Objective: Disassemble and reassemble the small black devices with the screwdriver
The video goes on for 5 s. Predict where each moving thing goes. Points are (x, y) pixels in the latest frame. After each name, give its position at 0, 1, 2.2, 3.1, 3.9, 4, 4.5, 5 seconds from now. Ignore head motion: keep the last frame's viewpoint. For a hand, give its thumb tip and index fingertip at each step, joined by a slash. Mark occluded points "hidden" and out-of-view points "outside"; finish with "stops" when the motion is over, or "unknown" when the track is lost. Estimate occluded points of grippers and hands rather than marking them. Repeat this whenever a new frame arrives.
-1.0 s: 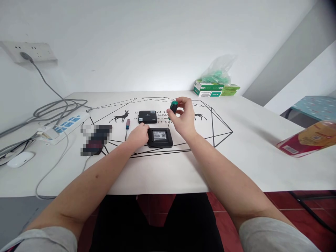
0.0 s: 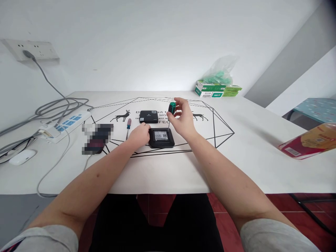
green and black screwdriver: (172, 110) (171, 111) (173, 109) (172, 110) (170, 111) (170, 111) (165, 112) (153, 111)
left hand: (146, 131)/(150, 132) (144, 132)/(150, 132) (153, 130)/(155, 130) (153, 130)/(154, 132) (136, 126)/(140, 122) (143, 129)/(146, 123) (156, 152)/(156, 127) (159, 151)/(156, 128)
right hand: (168, 114)/(173, 100) (168, 114)/(171, 98) (169, 110)/(176, 99) (168, 111)/(175, 100) (166, 113)/(171, 103) (167, 113)/(171, 102) (162, 113)/(166, 101) (148, 113)/(149, 104)

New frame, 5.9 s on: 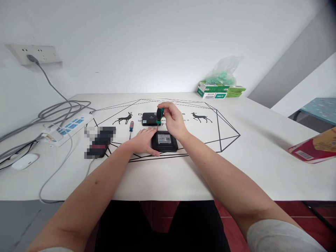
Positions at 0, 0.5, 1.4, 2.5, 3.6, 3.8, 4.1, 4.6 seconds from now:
right hand: (165, 109)/(158, 108) (157, 116)/(157, 107) (154, 120)/(158, 110) (154, 119)/(159, 110) (160, 118)/(157, 106) (163, 117)/(157, 106) stops

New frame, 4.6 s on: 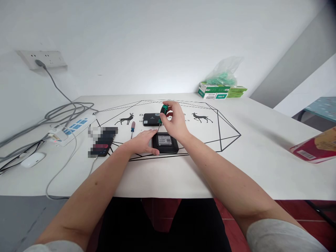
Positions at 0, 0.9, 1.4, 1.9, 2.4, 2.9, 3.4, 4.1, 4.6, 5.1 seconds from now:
green and black screwdriver: (163, 113) (161, 114) (161, 114) (160, 114) (161, 112) (163, 111) (165, 110) (159, 118) (157, 120) (158, 122)
left hand: (162, 155)/(158, 130) (161, 156)/(159, 132) (162, 155)/(160, 132) (162, 155)/(159, 132) (161, 150)/(159, 132) (154, 132)/(155, 135) (144, 127)/(148, 125) (162, 149)/(161, 128) unknown
right hand: (163, 115)/(161, 104) (159, 117)/(160, 102) (160, 117)/(159, 105) (159, 118)/(159, 103) (161, 115)/(161, 102) (163, 112)/(166, 100) (163, 112)/(167, 100) (156, 120)/(156, 109) (155, 122)/(154, 112) (153, 121)/(154, 115)

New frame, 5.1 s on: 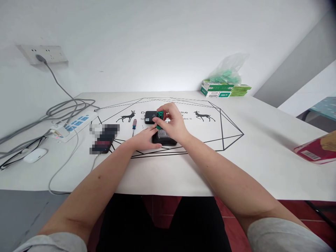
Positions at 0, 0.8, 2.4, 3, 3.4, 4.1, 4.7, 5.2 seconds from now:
right hand: (155, 119)/(156, 112) (155, 118)/(158, 112) (165, 115)/(155, 111) (158, 118)/(157, 110) (163, 115)/(153, 111) (158, 117)/(158, 107) (160, 119)/(157, 108) (157, 120)/(157, 107)

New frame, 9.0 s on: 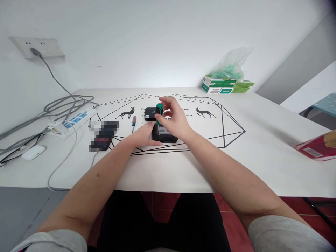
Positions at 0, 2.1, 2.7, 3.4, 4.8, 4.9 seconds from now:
green and black screwdriver: (159, 113) (161, 113) (166, 107) (168, 106) (188, 120) (188, 120)
small pink and blue screwdriver: (134, 123) (134, 123) (134, 123) hidden (140, 111) (141, 110)
left hand: (162, 145)/(161, 121) (161, 144)/(160, 124) (159, 134)/(157, 129) (141, 123)/(143, 125) (144, 108)/(141, 110) (144, 109)/(141, 110)
right hand: (157, 116)/(158, 100) (158, 114)/(160, 102) (164, 107)/(170, 96) (165, 107)/(170, 97) (165, 132)/(164, 122) (165, 144)/(161, 125)

